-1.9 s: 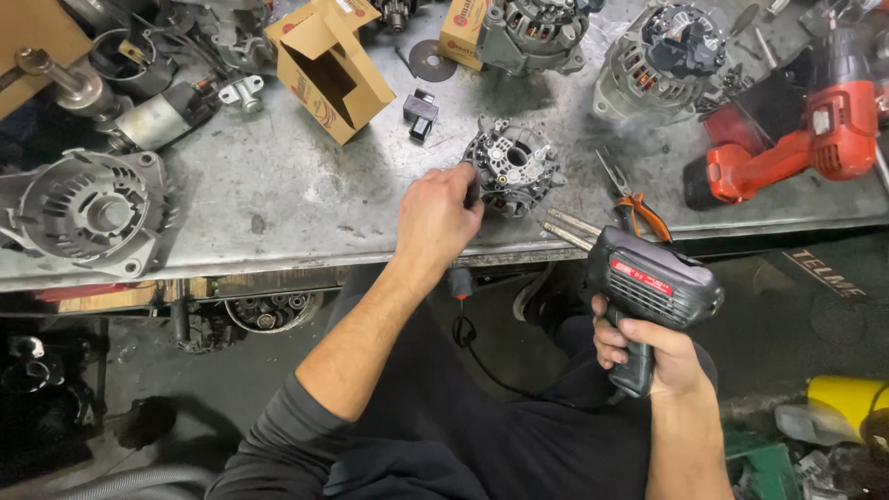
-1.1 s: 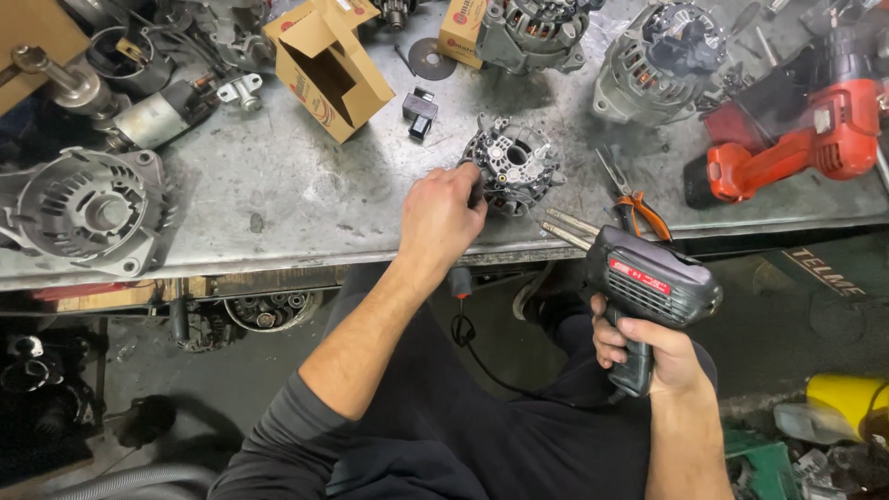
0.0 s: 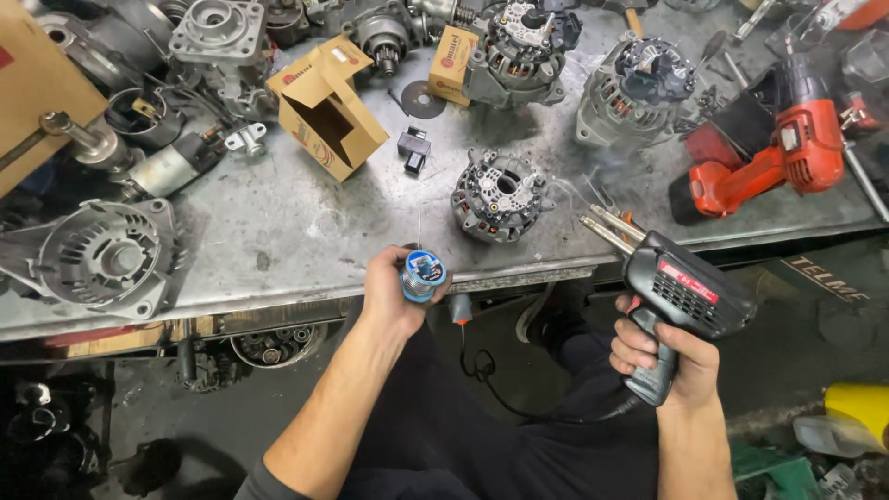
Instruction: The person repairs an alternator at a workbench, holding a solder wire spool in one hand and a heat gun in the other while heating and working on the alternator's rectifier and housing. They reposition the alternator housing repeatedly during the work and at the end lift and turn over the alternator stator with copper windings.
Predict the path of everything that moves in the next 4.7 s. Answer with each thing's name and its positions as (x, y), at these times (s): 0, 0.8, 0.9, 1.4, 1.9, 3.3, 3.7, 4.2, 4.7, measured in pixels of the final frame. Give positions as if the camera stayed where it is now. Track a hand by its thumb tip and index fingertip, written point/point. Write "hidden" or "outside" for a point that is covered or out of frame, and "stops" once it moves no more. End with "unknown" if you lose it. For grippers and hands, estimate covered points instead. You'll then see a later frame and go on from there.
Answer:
black soldering gun: (685, 289) (650, 295) (648, 295) (636, 299) stops
blue solder wire spool: (422, 274) (451, 219) (454, 217) (463, 217) stops
left hand: (407, 249)/(415, 253) (461, 226)/(449, 209) (465, 220)/(453, 204) (469, 225)/(459, 209) stops
right hand: (671, 331)/(623, 306) (633, 344)/(595, 323) (629, 345)/(595, 324) (616, 348)/(586, 326) stops

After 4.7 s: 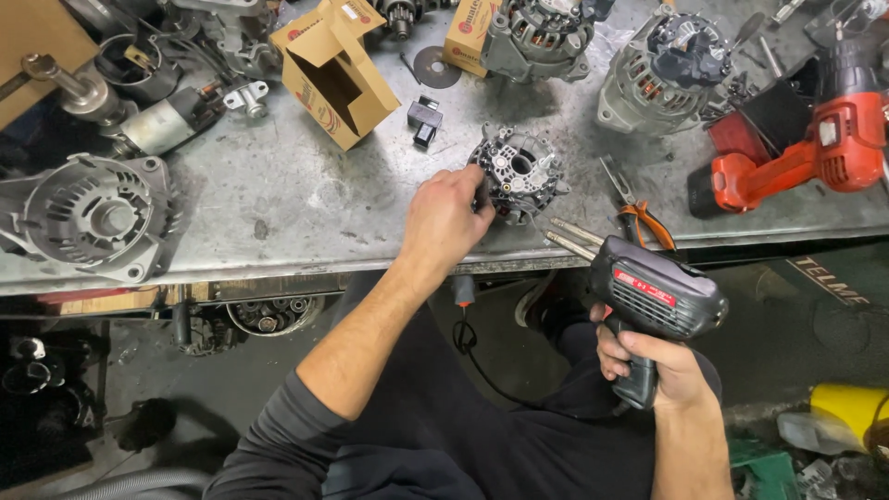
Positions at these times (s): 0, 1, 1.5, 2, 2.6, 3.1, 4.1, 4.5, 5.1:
black soldering gun: (656, 289) (653, 292) (695, 291) (744, 298) (732, 288) (704, 294) (719, 288) (730, 284) (723, 284)
blue solder wire spool: (481, 197) (478, 198) (441, 234) (444, 276) (423, 267) (425, 273) (391, 216) (398, 211) (404, 222)
left hand: (488, 206)/(476, 193) (485, 204)/(475, 192) (444, 204)/(435, 204) (429, 246)/(441, 240) (411, 240)/(420, 243) (418, 244)/(426, 241) (402, 207)/(399, 198) (401, 202)/(402, 191) (416, 212)/(410, 196)
right hand: (629, 339)/(597, 315) (624, 341)/(598, 318) (660, 333)/(634, 302) (673, 321)/(668, 285) (695, 316)/(667, 286) (651, 326)/(640, 300) (686, 317)/(653, 286) (718, 318)/(677, 296) (720, 319)/(672, 295)

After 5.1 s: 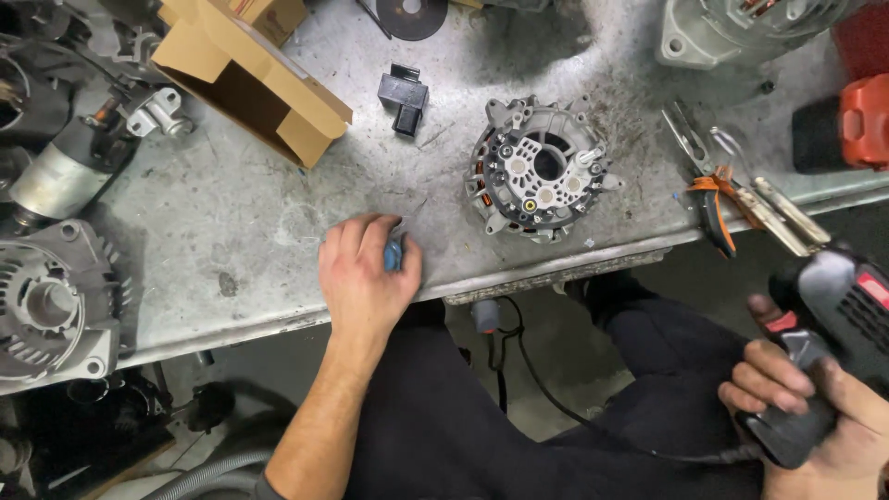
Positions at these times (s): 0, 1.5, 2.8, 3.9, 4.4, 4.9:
black soldering gun: (847, 319) outside outside outside outside outside
left hand: (406, 239)/(394, 220) (426, 314)/(413, 302) (406, 295)/(369, 263) (412, 257)/(379, 229) stops
right hand: (839, 375)/(761, 323) outside (826, 352)/(834, 305) outside outside outside

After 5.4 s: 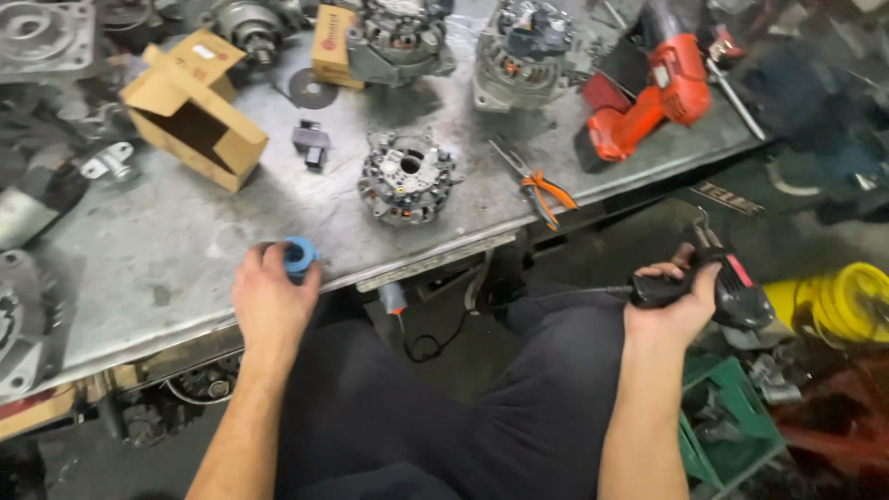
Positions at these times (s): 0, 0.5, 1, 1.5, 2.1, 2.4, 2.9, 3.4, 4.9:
black soldering gun: (731, 287) (710, 283) (712, 284) (864, 274) (818, 247) (810, 256) (862, 244) (658, 257) (582, 263)
blue solder wire spool: (296, 257) (300, 259) (298, 257) (301, 260) (303, 258) (304, 258) (299, 260) (311, 254) (384, 245)
left hand: (314, 264)/(285, 246) (315, 262)/(286, 246) (312, 262)/(287, 244) (315, 266)/(288, 249) (319, 262)/(290, 245) (318, 260)/(291, 248) (320, 267)/(284, 248) (324, 252)/(297, 234) (387, 221)/(382, 220)
right hand: (725, 266)/(694, 252) (734, 277)/(699, 252) (729, 273)/(696, 255) (803, 252)/(804, 252) (769, 268)/(819, 282) (762, 277)/(802, 285) (802, 242)/(799, 247) (619, 302)/(595, 275) (562, 296)/(538, 284)

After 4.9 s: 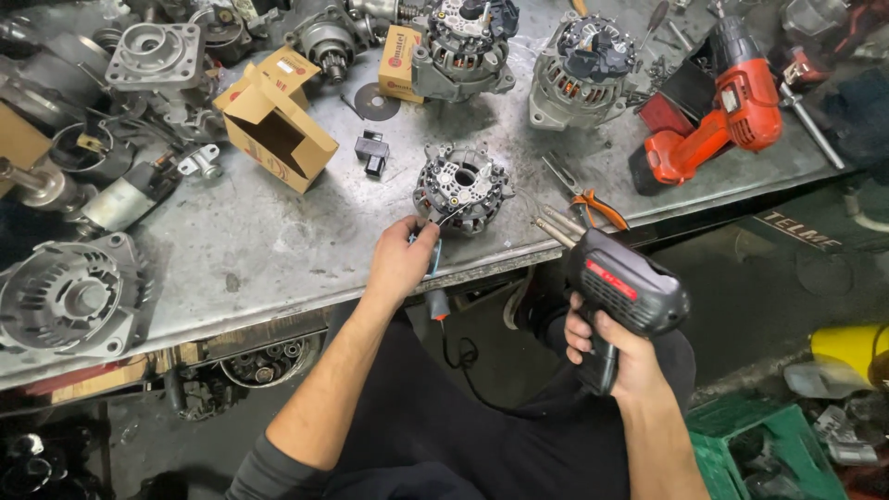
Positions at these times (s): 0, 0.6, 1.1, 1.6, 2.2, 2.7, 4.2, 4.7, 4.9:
black soldering gun: (625, 285) (618, 285) (619, 280) (574, 291) (561, 289) (557, 290) (592, 299) stops
blue solder wire spool: (428, 250) (432, 240) (427, 242) (428, 241) (430, 242) (432, 242) (441, 236) stops
left hand: (434, 228)/(428, 226) (441, 216)/(433, 211) (436, 217)/(431, 216) (436, 216)/(428, 218) (438, 216)/(430, 219) (439, 218)/(431, 220) (449, 215)/(432, 218) stops
right hand: (602, 316)/(578, 302) (605, 319)/(571, 309) (610, 312)/(571, 307) (538, 329)/(554, 318) (529, 324)/(553, 298) (527, 323)/(549, 294) (565, 339)/(552, 320) stops

